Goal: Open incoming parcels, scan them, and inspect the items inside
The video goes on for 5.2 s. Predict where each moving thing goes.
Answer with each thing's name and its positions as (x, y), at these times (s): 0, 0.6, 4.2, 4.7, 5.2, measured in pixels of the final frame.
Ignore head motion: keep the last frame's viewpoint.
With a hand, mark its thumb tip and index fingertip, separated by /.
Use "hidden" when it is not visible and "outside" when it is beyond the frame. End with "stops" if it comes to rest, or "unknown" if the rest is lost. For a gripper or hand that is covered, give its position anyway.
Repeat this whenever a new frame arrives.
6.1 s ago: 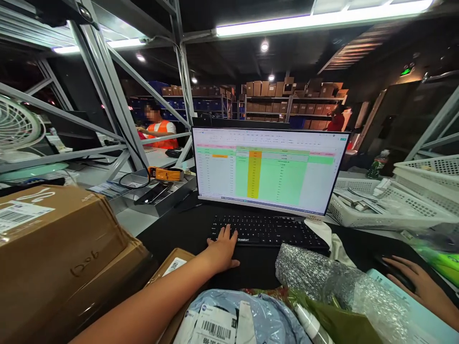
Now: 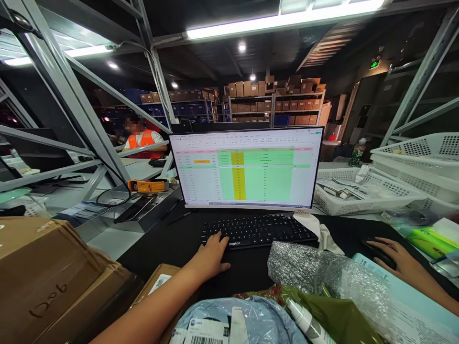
black computer mouse: (379, 254) (375, 244) hidden hidden (382, 254)
left hand: (226, 268)/(228, 238) (226, 267)/(229, 239) (231, 276)/(229, 243) (229, 276)/(229, 241) (226, 275)/(228, 240)
right hand: (375, 257)/(366, 243) (373, 229)/(366, 219) unknown

